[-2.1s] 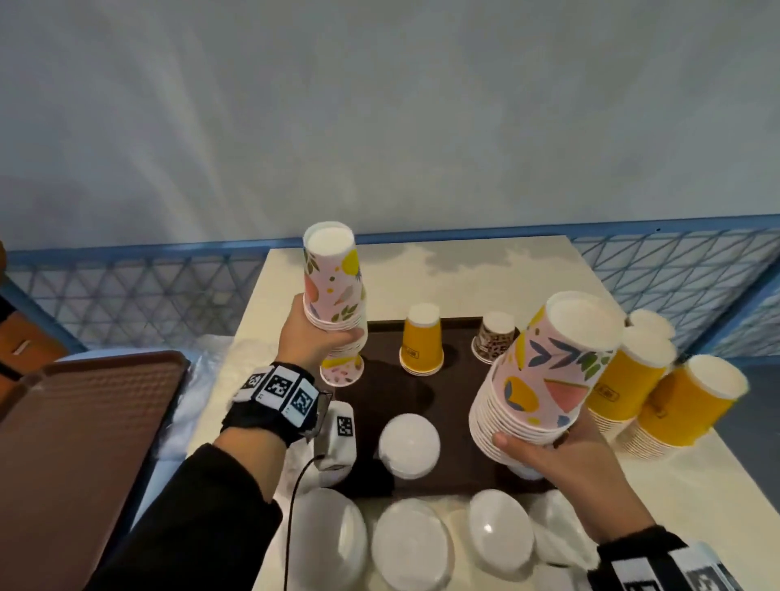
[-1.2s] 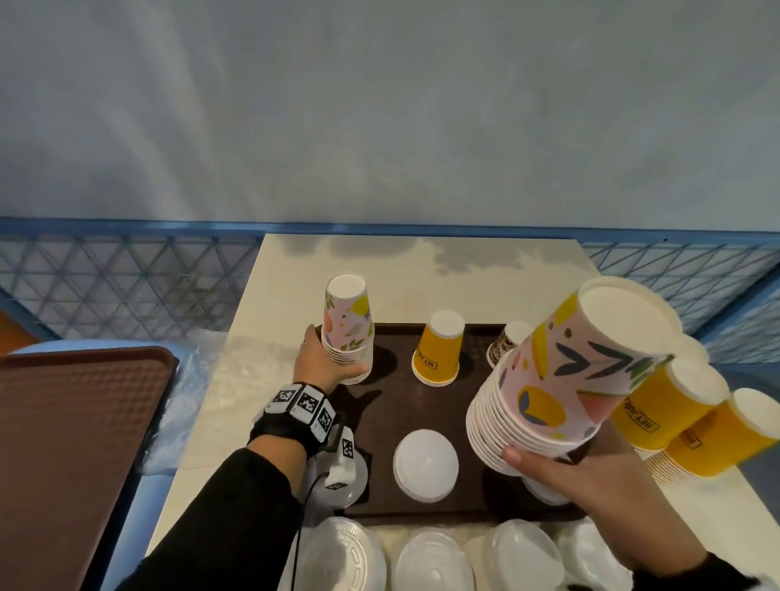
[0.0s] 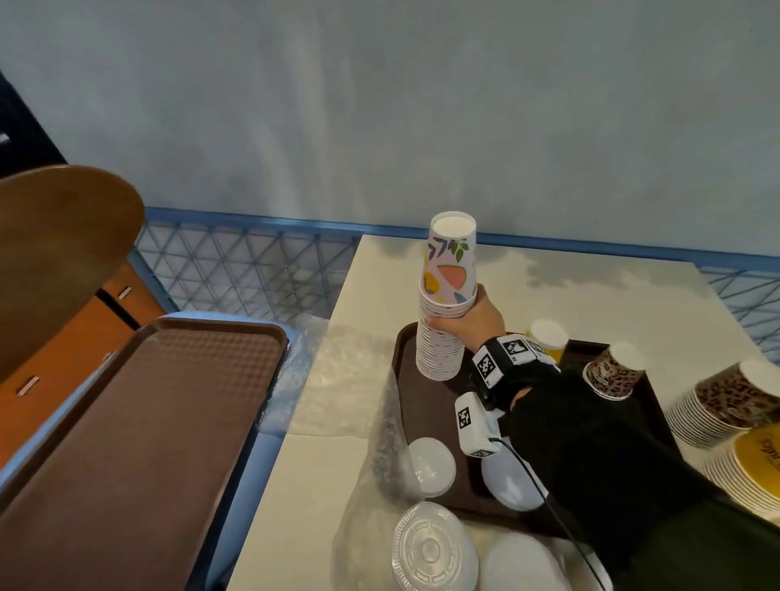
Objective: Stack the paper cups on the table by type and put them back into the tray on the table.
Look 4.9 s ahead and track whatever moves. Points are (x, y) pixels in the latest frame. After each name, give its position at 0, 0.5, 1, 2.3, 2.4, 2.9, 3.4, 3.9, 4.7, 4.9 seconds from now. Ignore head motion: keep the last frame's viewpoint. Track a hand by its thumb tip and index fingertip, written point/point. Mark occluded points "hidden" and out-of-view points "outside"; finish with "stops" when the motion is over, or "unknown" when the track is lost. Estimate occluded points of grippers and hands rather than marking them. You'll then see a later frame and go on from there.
yellow paper cup stack: (752, 469) (752, 469) (752, 469) outside outside (608, 296) (541, 310) (534, 355) stops
yellow paper cup stack: outside outside outside outside outside outside outside outside (695, 311) (651, 302)

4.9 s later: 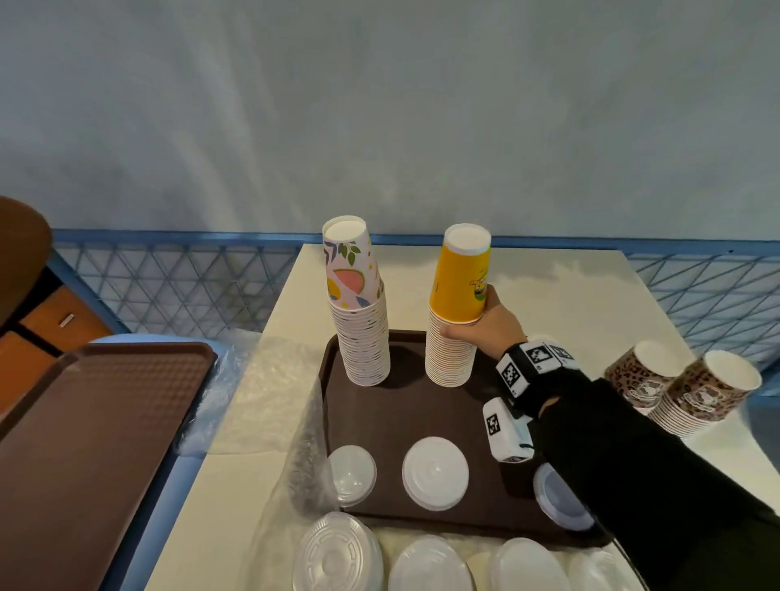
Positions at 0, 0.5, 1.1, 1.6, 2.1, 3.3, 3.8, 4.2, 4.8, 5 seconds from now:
yellow paper cup stack: (536, 296) (463, 282) stops
leopard-print paper cup stack: (639, 377) (639, 377) (639, 377) (622, 383) (606, 351) (532, 364) stops
leopard-print paper cup stack: (703, 394) (703, 394) (703, 394) (689, 393) (706, 363) hidden hidden (562, 299) stops

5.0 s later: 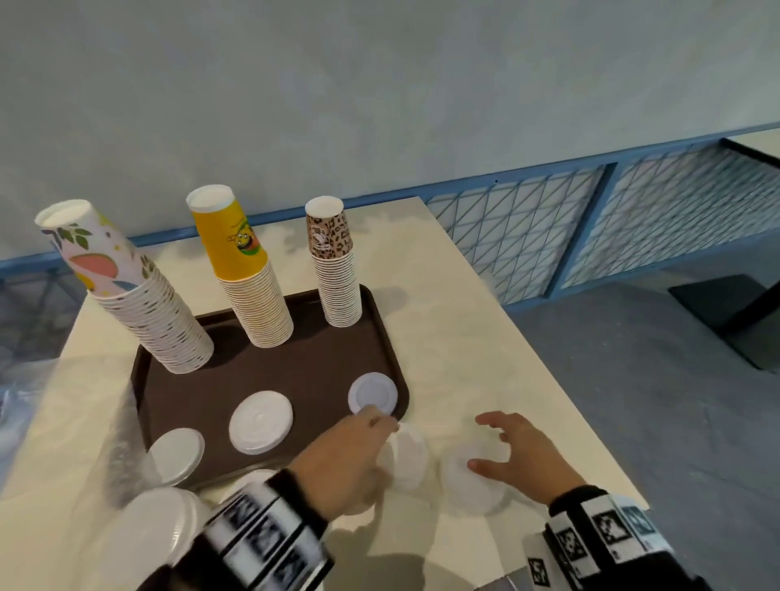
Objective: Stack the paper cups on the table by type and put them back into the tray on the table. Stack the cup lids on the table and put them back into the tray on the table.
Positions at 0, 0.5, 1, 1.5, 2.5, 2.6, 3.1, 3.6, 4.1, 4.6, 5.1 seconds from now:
glossy white lid stack: (406, 456) (411, 465) (412, 469) (413, 452) (176, 440) stops
small translucent lid stack: (472, 478) (468, 477) (461, 478) (456, 466) (416, 412) (414, 408) (413, 387) (366, 325) (354, 341) stops
left hand: (385, 464)/(403, 423) (399, 486)/(403, 431) (406, 499)/(404, 420) (417, 491)/(406, 430) (171, 429)/(169, 427) (167, 431)/(167, 435) (159, 433)/(152, 432) (268, 349)/(253, 329) (343, 335)/(338, 342) (336, 336)/(322, 326) (460, 372)/(450, 367)
right hand: (466, 464)/(471, 418) (466, 489)/(462, 439) (461, 492)/(453, 438) (454, 486)/(446, 426) (407, 396)/(417, 382) (406, 394)/(415, 379) (405, 372)/(404, 373) (369, 310)/(370, 302) (358, 328)/(367, 327) (351, 318)/(368, 312) (491, 360)/(491, 343)

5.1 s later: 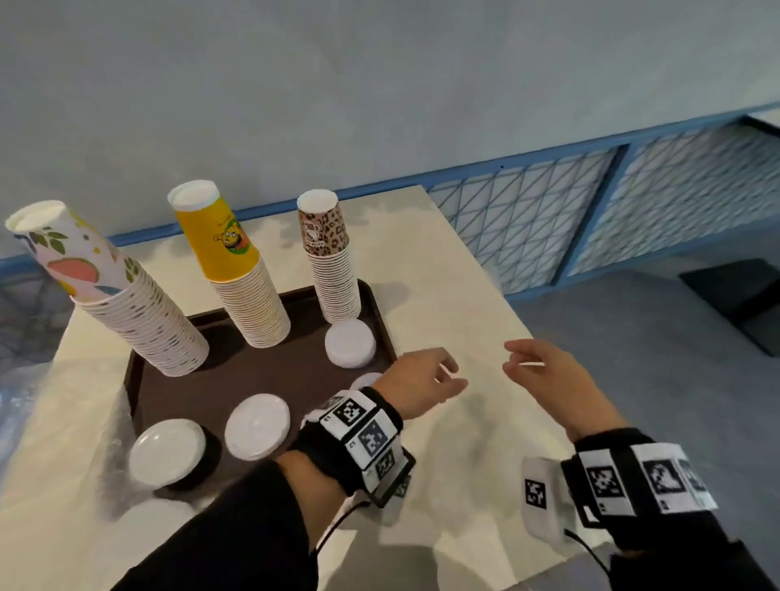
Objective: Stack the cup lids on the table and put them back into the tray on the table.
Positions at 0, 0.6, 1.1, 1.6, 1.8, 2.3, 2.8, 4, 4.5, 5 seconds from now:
large white plastic lid stack: (253, 524) (253, 524) (253, 524) (253, 524) (253, 524) (253, 524) (253, 524) (279, 516) (259, 408) (272, 416)
small glossy white lid stack: (337, 485) (337, 485) (337, 485) (337, 485) (337, 485) (337, 485) (337, 485) (354, 495) (362, 461) (373, 465)
translucent lid stack: hidden (517, 478) (529, 476) hidden hidden hidden (367, 393) stops
left hand: (468, 378)/(456, 371) (519, 476)/(501, 437) (506, 484)/(487, 431) unknown
right hand: (501, 365)/(500, 346) (525, 480)/(536, 451) (528, 458)/(531, 444) unknown

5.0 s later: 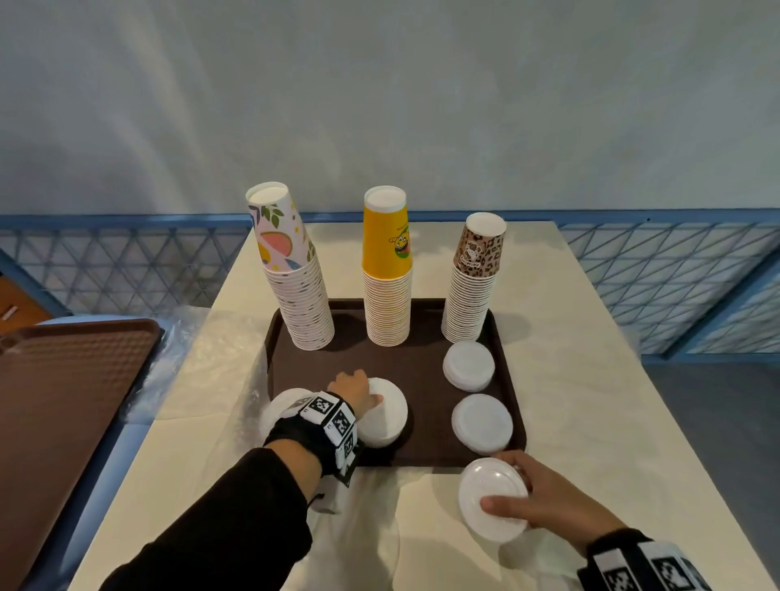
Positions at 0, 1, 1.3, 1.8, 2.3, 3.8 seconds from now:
large white plastic lid stack: (379, 412) (401, 426) stops
small glossy white lid stack: (492, 498) hidden hidden hidden (303, 364) (303, 364)

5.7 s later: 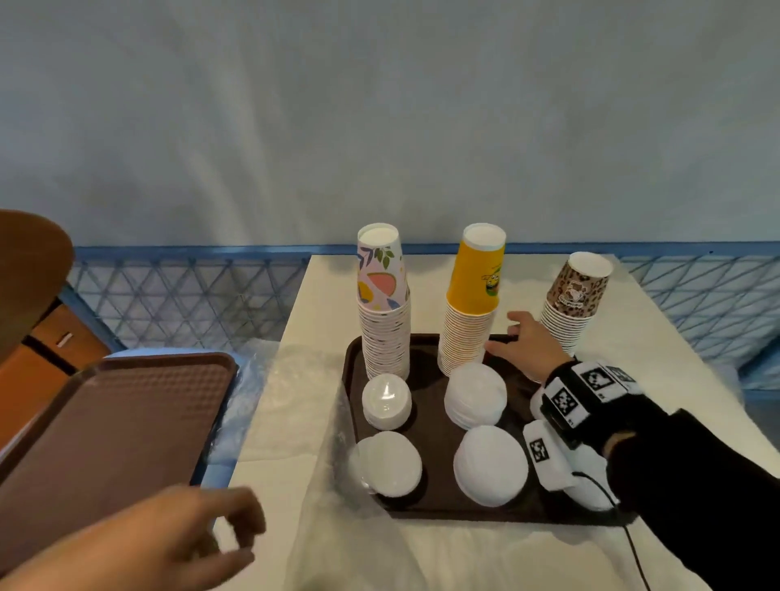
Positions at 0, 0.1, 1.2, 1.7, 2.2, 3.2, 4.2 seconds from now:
pink fruit-print paper cup stack: (386, 355) (386, 355) (386, 355) (386, 355) (406, 350) (451, 339) (466, 338)
pink fruit-print paper cup stack: (383, 281) (383, 281) (383, 281) (383, 281) (411, 278) (466, 271) (485, 271)
yellow paper cup stack: (462, 350) (462, 350) (467, 342) (489, 321) (381, 350) (373, 338) (385, 340)
yellow paper cup stack: (475, 278) (475, 278) (450, 273) (514, 223) (382, 224) (374, 252) (380, 273)

